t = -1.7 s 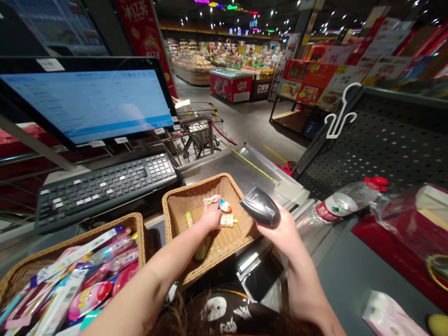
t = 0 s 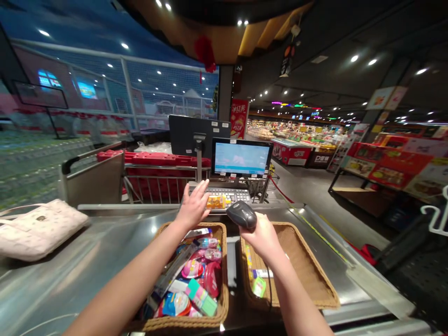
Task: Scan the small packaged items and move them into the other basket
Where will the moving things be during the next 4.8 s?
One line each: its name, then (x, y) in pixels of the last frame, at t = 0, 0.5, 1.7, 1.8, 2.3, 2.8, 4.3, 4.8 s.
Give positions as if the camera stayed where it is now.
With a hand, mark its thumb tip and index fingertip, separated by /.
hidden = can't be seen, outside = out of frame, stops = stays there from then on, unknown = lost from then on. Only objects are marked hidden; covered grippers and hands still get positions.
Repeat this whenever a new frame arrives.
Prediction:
black handheld barcode scanner: (242, 216) (234, 216) (228, 228) (227, 228) (225, 235) (218, 243) (340, 254) (340, 254)
yellow-orange candy pack: (218, 202) (211, 202) (203, 206) (203, 207) (193, 217) (184, 236) (175, 246) (175, 246)
left hand: (209, 209)/(212, 197) (203, 209)/(205, 199) (191, 213)/(196, 201) (191, 214)/(195, 202) (181, 224)/(187, 212) (175, 246)/(175, 237) (292, 267)/(299, 265) (284, 269)/(290, 270)
right hand: (245, 227)/(246, 227) (237, 229)/(238, 230) (231, 243)/(231, 242) (230, 244)/(230, 243) (226, 251)/(227, 248) (219, 260)/(220, 257) (338, 268)/(335, 263) (339, 269)/(338, 262)

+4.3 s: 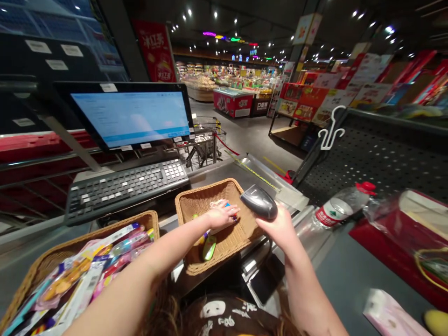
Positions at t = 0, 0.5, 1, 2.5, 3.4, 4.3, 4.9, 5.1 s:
black handheld barcode scanner: (260, 203) (261, 200) (257, 200) (164, 215) (109, 248) (122, 248) (140, 243) (164, 232)
white and blue stick packet: (207, 234) (207, 234) (209, 238) (126, 201) (60, 232) (78, 252) (105, 246) (109, 237)
left hand: (233, 221)/(239, 215) (229, 222)/(234, 220) (219, 217)/(222, 220) (85, 212)/(87, 224) outside/(15, 262) (43, 259)/(53, 268) (87, 246)/(98, 244) (116, 231)/(119, 225)
right hand: (258, 216)/(256, 212) (260, 214)/(260, 209) (256, 214)/(255, 210) (168, 231)/(170, 228) (121, 265)/(123, 262) (133, 266)/(132, 261) (150, 258)/(151, 257) (170, 249)/(171, 245)

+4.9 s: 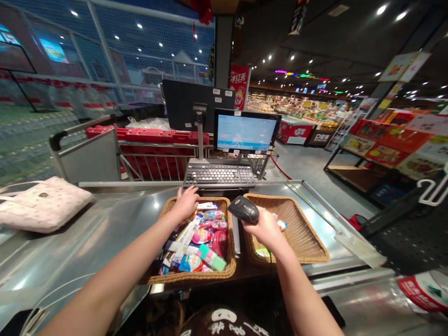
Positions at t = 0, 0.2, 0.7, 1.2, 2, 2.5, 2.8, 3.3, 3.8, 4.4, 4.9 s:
black handheld barcode scanner: (244, 210) (258, 210) (320, 216) (338, 224) (334, 218) (336, 219) (337, 219) (339, 221) (341, 222) (337, 222) (317, 216)
egg-shaped candy with white back: (281, 226) (281, 226) (281, 226) (280, 228) (277, 231) (279, 232) (282, 229) (279, 229) (281, 235) (278, 234) (278, 202)
left hand: (196, 202)/(199, 204) (213, 200)/(214, 197) (269, 216)/(270, 208) (290, 225)/(290, 221) (276, 233)/(274, 227) (284, 231)/(280, 229) (286, 225)/(286, 225) (282, 236)/(279, 224) (283, 241)/(284, 229) (280, 242)/(279, 228) (280, 207)/(277, 198)
right hand: (248, 223)/(249, 222) (261, 224)/(261, 221) (316, 225)/(316, 223) (335, 233)/(333, 229) (333, 228)/(333, 225) (335, 229)/(333, 226) (335, 229)/(333, 225) (337, 231)/(335, 226) (338, 231)/(336, 225) (335, 232)/(333, 226) (317, 228)/(315, 223)

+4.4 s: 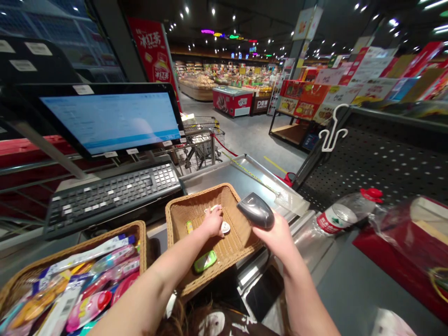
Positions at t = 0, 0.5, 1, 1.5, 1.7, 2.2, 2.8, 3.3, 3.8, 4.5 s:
black handheld barcode scanner: (256, 212) (232, 218) (157, 248) (95, 287) (87, 292) (85, 295) (91, 294) (98, 293) (97, 302) (202, 239)
egg-shaped candy with white back: (224, 227) (199, 207) (92, 228) (21, 259) (4, 268) outside outside (15, 285) (60, 305) hidden
left hand: (224, 238)/(223, 222) (203, 213)/(198, 202) (119, 225)/(116, 212) (71, 246)/(64, 230) (58, 251)/(53, 236) (45, 262)/(41, 245) (45, 265)/(36, 251) (55, 274)/(44, 261) (86, 305)/(76, 285) (145, 249)/(142, 236)
right hand: (255, 225)/(252, 218) (232, 234)/(231, 227) (164, 267)/(162, 257) (109, 309)/(101, 310) (101, 315)/(94, 319) (96, 320)/(88, 320) (100, 319)/(95, 315) (107, 319)/(103, 309) (111, 324)/(105, 322) (200, 260)/(206, 256)

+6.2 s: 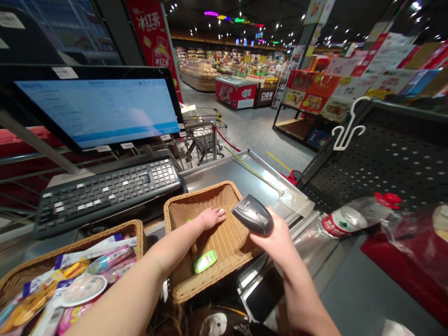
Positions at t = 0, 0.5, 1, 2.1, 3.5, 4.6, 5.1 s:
black handheld barcode scanner: (253, 216) (252, 217) (255, 219) (116, 270) (56, 332) (238, 230) (246, 210)
small pink and white packet: hidden (225, 230) (230, 222) (46, 243) outside outside outside
right hand: (253, 231)/(250, 221) (250, 231)/(249, 223) (250, 234)/(250, 227) (130, 294)/(125, 283) outside (233, 248)/(236, 241) (245, 225)/(247, 220)

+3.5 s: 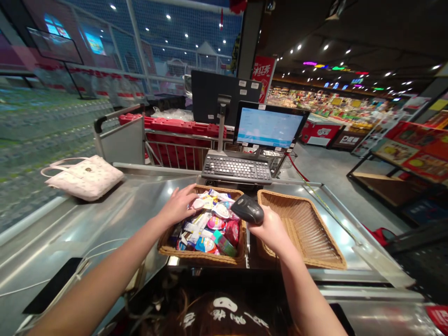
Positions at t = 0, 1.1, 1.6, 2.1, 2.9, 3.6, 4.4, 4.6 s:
black handheld barcode scanner: (248, 210) (344, 222) (345, 217) (346, 214) (330, 205) (338, 208) stops
small pink and white packet: (199, 203) (193, 215) stops
green candy pack: (272, 247) (272, 247) (272, 247) (271, 242) (285, 217) (274, 225) (289, 220) (294, 207)
left hand: (197, 208)/(199, 201) (278, 228)/(287, 224) unknown
right hand: (253, 224)/(251, 220) (339, 231)/(340, 230) (343, 227)/(345, 224) (343, 223)/(344, 220) (327, 214)/(328, 212) (336, 218)/(336, 217) stops

